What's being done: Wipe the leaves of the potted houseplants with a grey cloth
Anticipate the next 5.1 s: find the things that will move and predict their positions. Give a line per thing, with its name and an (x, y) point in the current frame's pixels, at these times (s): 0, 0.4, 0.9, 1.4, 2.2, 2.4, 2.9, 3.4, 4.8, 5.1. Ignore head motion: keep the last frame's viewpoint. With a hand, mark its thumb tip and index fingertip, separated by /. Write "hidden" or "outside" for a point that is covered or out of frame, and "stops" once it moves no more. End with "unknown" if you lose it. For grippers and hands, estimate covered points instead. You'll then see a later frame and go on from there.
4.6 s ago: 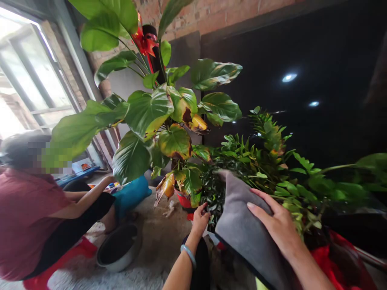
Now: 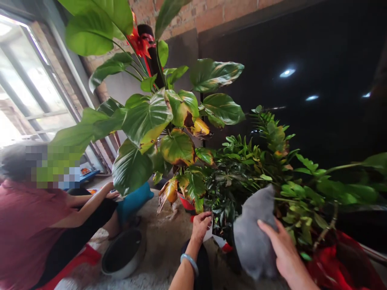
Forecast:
grey cloth: (255, 232) (228, 231) (226, 220) (222, 218) (229, 252) (229, 227) (229, 231) (258, 228) (215, 247) (217, 229)
left hand: (211, 218)/(212, 215) (207, 212)/(204, 206) unknown
right hand: (260, 218)/(263, 212) (235, 227)/(233, 204) (232, 218)/(221, 200) (230, 216)/(221, 197) (243, 269)/(226, 240) (239, 225)/(229, 205) (235, 230)/(225, 210) (264, 215)/(269, 201) (224, 253)/(212, 227) (227, 231)/(218, 212)

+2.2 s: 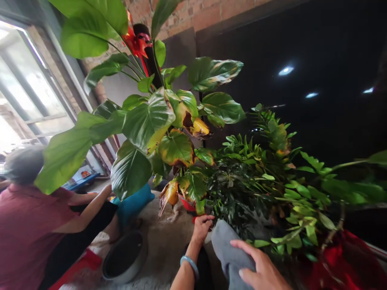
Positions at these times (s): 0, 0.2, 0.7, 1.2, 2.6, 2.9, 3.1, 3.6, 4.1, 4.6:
grey cloth: (233, 255) (232, 230) (232, 234) (262, 230) (218, 251) (219, 231) (223, 251) (232, 263) (229, 246) (226, 274)
right hand: (247, 272)/(229, 242) (242, 227)/(232, 206) (238, 233)/(228, 211) (268, 216)/(272, 202) (228, 256)/(214, 230) (230, 233)/(220, 214) (237, 274)/(220, 247) (240, 270)/(226, 246) (234, 269)/(231, 228) outside/(220, 251)

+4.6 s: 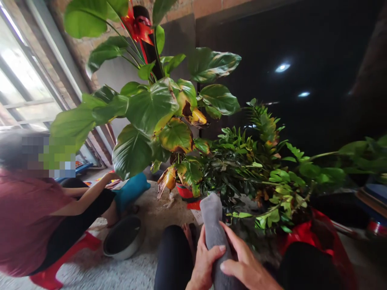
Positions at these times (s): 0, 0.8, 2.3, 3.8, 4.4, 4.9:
grey cloth: (216, 238) (208, 215) (223, 219) hidden (200, 230) (213, 220)
left hand: (225, 248)/(218, 224) (215, 221)/(207, 201) (230, 227)/(223, 200) unknown
right hand: (228, 268)/(213, 222) (250, 190)/(253, 195) (245, 206)/(251, 211) (243, 206)/(247, 213) stops

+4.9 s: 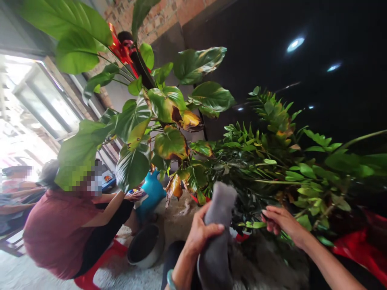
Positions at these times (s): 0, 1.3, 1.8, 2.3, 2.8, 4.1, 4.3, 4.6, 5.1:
grey cloth: (216, 234) (231, 216) (231, 221) (219, 217) (198, 195) (223, 242) (219, 239) (230, 237) (232, 219)
left hand: (224, 227)/(221, 206) (243, 216)/(237, 193) (242, 222)/(238, 197) (224, 207)/(218, 191) (202, 191)/(196, 181) (227, 224)/(224, 210) (222, 227)/(218, 209) (231, 215)/(228, 207) (239, 223)/(234, 201)
right hand: (258, 212)/(264, 221) (258, 215)/(267, 223) (259, 214)/(270, 223) (261, 214)/(268, 223) (260, 214)/(266, 222) (264, 215)/(270, 223) stops

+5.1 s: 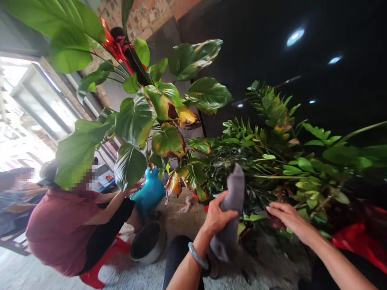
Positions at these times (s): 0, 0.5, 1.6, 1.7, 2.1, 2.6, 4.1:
grey cloth: (230, 213) (226, 211) (218, 230) (224, 244) (220, 224) (229, 219) (233, 235)
left hand: (237, 217)/(232, 196) (233, 213)/(230, 192) (220, 209)/(219, 204) (230, 232)/(232, 223) (223, 212)/(225, 200) (235, 210)/(235, 198) (227, 217)/(223, 214)
right hand: (262, 209)/(270, 217) (262, 210)/(272, 219) (262, 210)/(270, 219) (262, 212)/(271, 221) (261, 210)/(271, 220) (262, 211)/(274, 220) (232, 259)/(235, 221)

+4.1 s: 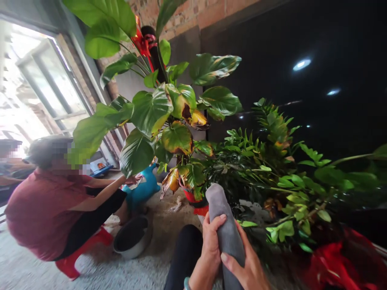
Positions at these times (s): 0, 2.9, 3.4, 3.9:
grey cloth: (226, 234) (212, 204) (232, 217) (229, 236)
right hand: (222, 255)/(228, 222) (210, 199)/(211, 202) (227, 204)/(223, 212) (230, 219)/(231, 226)

